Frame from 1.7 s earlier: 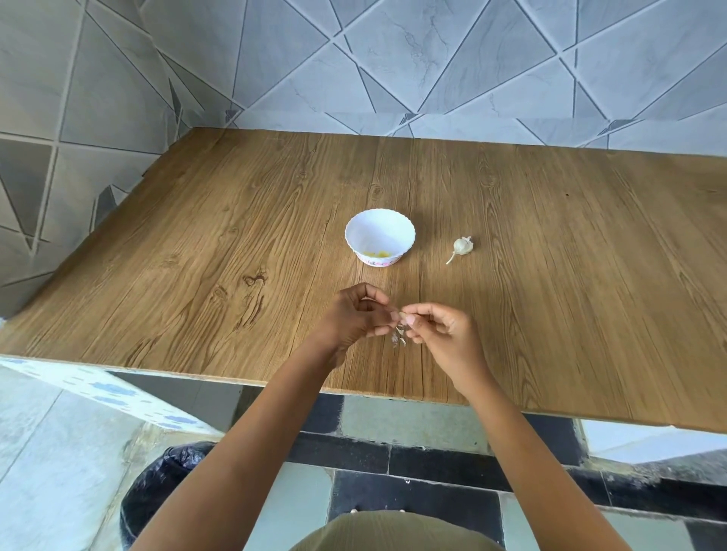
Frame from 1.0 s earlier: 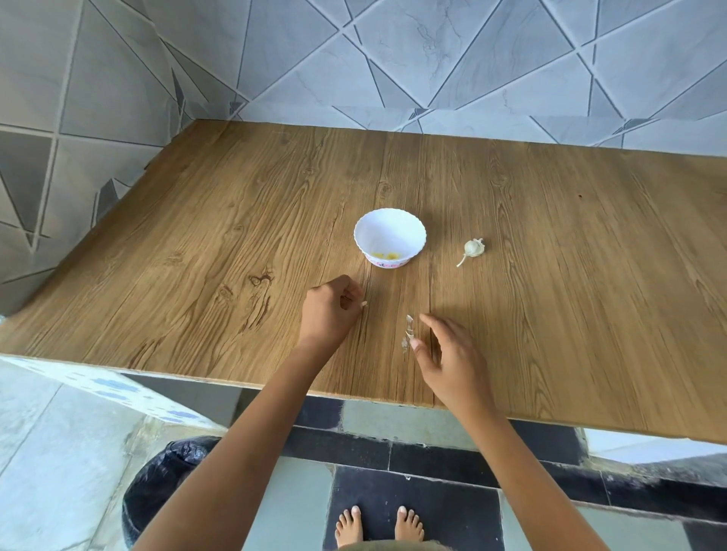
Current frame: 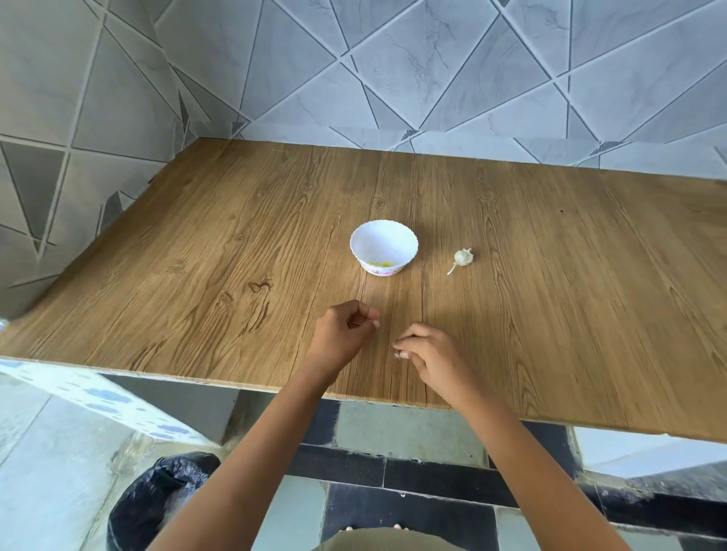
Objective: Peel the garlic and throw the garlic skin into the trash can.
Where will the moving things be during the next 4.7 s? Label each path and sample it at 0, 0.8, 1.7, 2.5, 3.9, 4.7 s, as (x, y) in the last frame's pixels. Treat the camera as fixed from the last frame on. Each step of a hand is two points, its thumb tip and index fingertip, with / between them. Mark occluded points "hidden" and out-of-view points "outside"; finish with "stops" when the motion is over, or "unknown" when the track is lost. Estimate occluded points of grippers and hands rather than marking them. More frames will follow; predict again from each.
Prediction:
garlic skin scraps: (399, 354) hidden (333, 331) (337, 343) (354, 339) (330, 346)
left hand: (375, 324)/(380, 321) (361, 307)/(385, 304) (334, 309)/(357, 303) (337, 318)/(361, 313) (356, 315)/(378, 311) (321, 327)/(345, 320)
right hand: (409, 354)/(395, 348) (375, 323)/(358, 317) (414, 336)/(409, 322) (384, 338)/(388, 343) (417, 335)/(417, 319) (352, 342)/(345, 333)

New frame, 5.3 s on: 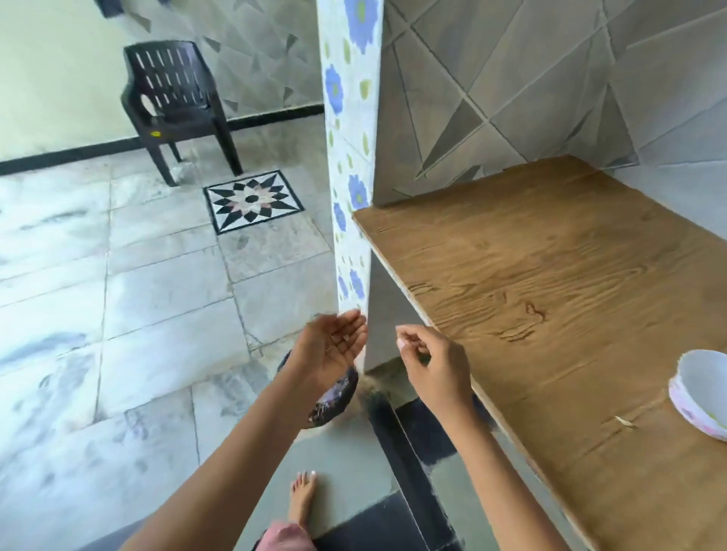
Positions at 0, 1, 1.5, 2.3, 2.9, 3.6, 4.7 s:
small peeled garlic clove: (625, 421) (625, 421) (625, 421) (625, 421) (625, 421) (625, 421) (704, 379)
left hand: (341, 320)/(362, 317) (290, 363)/(296, 364) (300, 365)/(305, 376) (298, 362)/(307, 369) (294, 334)/(298, 334) (475, 410)/(488, 379) (726, 383)/(726, 388)
right hand: (402, 342)/(397, 331) (310, 364)/(310, 362) (315, 371)/(316, 370) (299, 361)/(303, 360) (314, 342)/(324, 338) (522, 465)/(553, 444) outside

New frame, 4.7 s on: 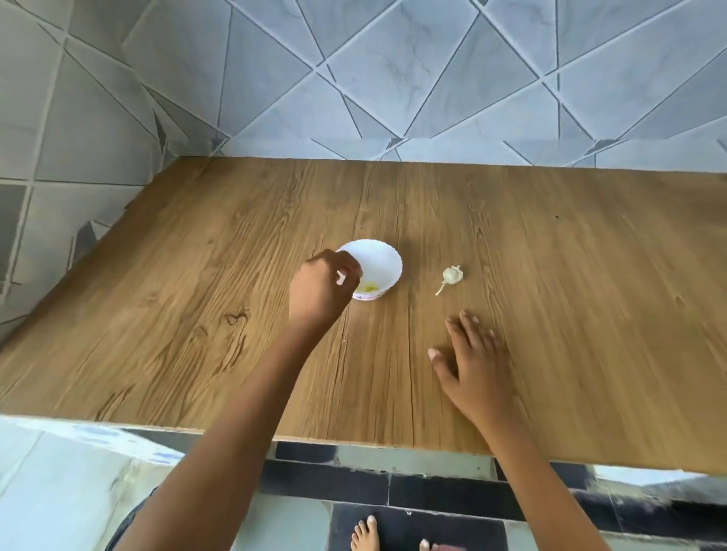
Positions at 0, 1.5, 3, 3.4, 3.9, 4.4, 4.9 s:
garlic bulb with stem: (452, 275) (466, 280) (446, 272) stops
pale garlic clove: hidden hidden (390, 353) (402, 372) (400, 377) (403, 374) (405, 371)
left hand: (351, 269)/(355, 271) (470, 285)/(468, 275) (386, 356)/(381, 357) (402, 370)/(400, 370) (400, 375)/(399, 371) (399, 368)/(394, 357) (405, 372)/(400, 369)
right hand: (432, 346)/(450, 319) (473, 283)/(471, 276) (422, 374)/(427, 356) (423, 375)/(438, 344) (424, 373)/(441, 349) (424, 374)/(441, 351) (426, 374)/(424, 353)

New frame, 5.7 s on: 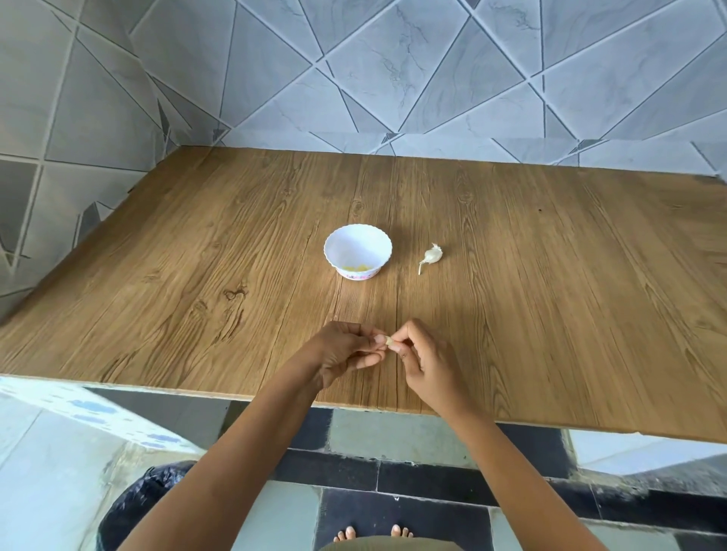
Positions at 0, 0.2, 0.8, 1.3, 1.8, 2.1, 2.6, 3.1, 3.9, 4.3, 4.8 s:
pale garlic clove: (389, 342) (388, 339) (382, 330) (385, 322) (384, 331) (391, 325) (390, 323) (397, 326) (381, 325) stops
left hand: (385, 343)/(387, 340) (382, 337)/(384, 335) (373, 334)/(377, 329) (383, 323)/(384, 319) (381, 330)/(382, 336) (384, 320)/(381, 321) (379, 318)/(382, 317) (375, 322)/(375, 331) (372, 326)/(373, 320) (379, 323)/(380, 317) (382, 326)/(383, 326)
right hand: (396, 338)/(398, 346) (389, 337)/(391, 347) (385, 331)/(395, 343) (389, 324)/(387, 319) (392, 328)/(392, 330) (391, 327)/(388, 329) (390, 328)/(388, 322) (399, 328)/(397, 324) (384, 337)/(393, 339) (385, 328)/(384, 323) (386, 331)/(383, 326)

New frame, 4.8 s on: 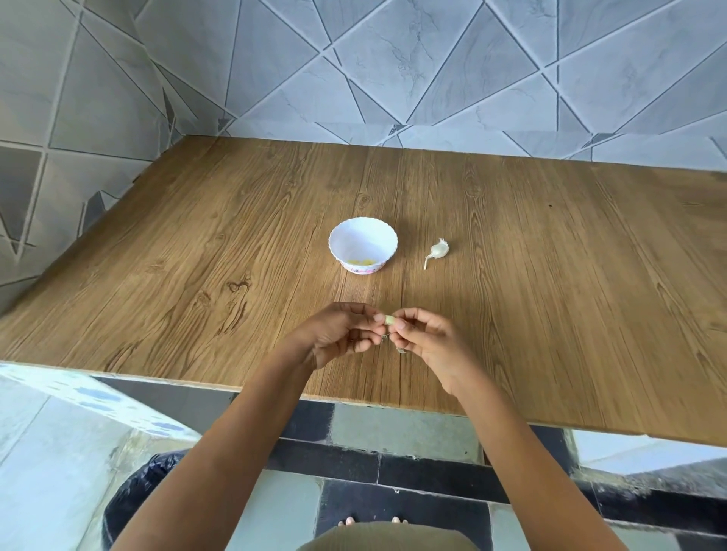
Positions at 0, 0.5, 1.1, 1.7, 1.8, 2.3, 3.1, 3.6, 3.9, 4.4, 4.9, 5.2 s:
left hand: (386, 321)/(387, 322) (385, 313)/(389, 316) (387, 315)/(392, 319) (373, 305)/(378, 318) (368, 303)/(368, 320) (385, 318)/(387, 315) (382, 319)/(383, 310) (378, 313)/(382, 305) (388, 318)/(390, 310) (389, 324)/(388, 310) (382, 316)/(394, 314) (384, 321)/(386, 318)
right hand: (390, 326)/(387, 321) (393, 319)/(389, 313) (395, 319)/(392, 308) (398, 322)/(396, 307) (398, 321)/(395, 308) (395, 319)/(394, 310) (391, 318)/(387, 312) (390, 322)/(391, 315) (393, 318)/(390, 315) (392, 320)/(391, 317) (396, 318)/(392, 317) (396, 323)/(396, 322)

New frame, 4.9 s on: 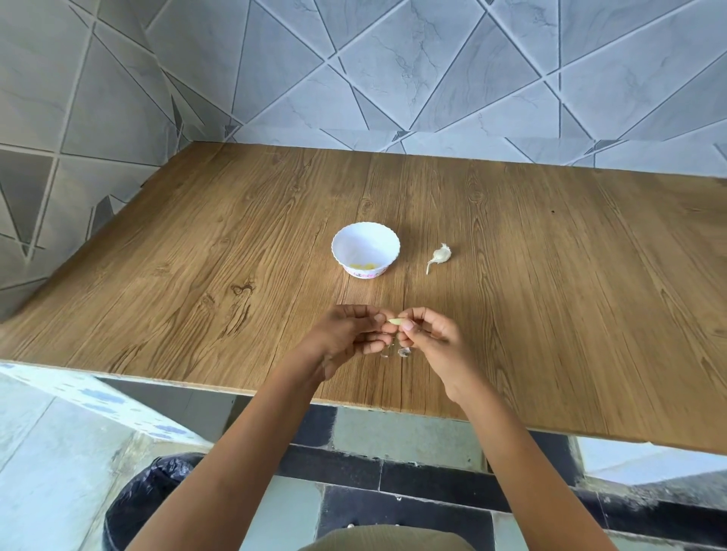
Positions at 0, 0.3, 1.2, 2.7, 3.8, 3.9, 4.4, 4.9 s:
pale garlic clove: (395, 322) (394, 324) (323, 304) stops
garlic skin scraps: (398, 351) (398, 351) (398, 351) hidden (341, 340) (339, 338) (330, 336) (324, 336)
left hand: (384, 320)/(395, 318) (386, 325)/(388, 321) (331, 308)/(335, 304) (337, 303)/(355, 306) (332, 310)/(357, 309) (330, 310)/(356, 308) (320, 307)/(347, 304) (313, 308)/(340, 304)
right hand: (398, 322)/(393, 321) (397, 327)/(397, 326) (404, 352)/(414, 329) (338, 324)/(326, 306) (373, 362)/(382, 344) (363, 375)/(367, 362) (395, 359)/(389, 357) (378, 359)/(378, 347)

